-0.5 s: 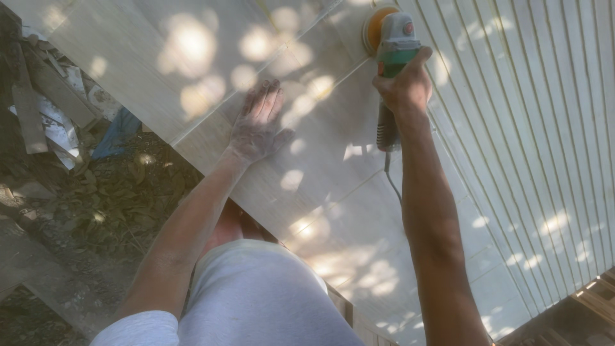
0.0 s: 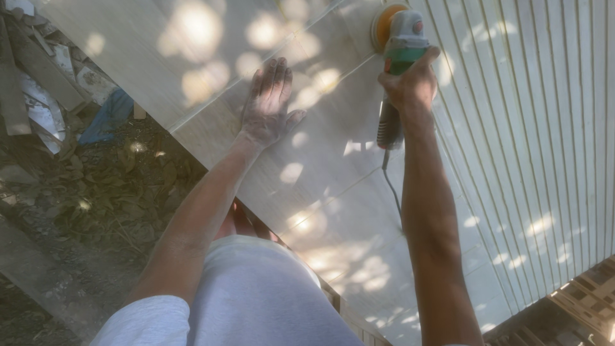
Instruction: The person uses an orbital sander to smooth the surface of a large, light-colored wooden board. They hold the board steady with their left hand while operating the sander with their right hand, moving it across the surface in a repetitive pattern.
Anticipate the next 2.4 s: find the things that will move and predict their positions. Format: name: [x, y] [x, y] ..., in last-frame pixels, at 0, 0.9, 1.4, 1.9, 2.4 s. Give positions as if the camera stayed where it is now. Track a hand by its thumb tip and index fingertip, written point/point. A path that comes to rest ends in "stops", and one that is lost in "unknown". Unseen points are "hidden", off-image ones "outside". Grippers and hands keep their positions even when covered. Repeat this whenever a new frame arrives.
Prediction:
green and grey sander with orange pad: [405, 54] [228, 152] [263, 140] [395, 47] [338, 61]
left hand: [304, 113]/[286, 68] [183, 115]/[162, 80] [205, 144]/[185, 108] [264, 150]/[250, 112] [255, 153]/[242, 119]
right hand: [381, 76]/[422, 53] [236, 178]/[247, 144] [267, 166]/[284, 133] [382, 74]/[419, 42] [331, 88]/[360, 54]

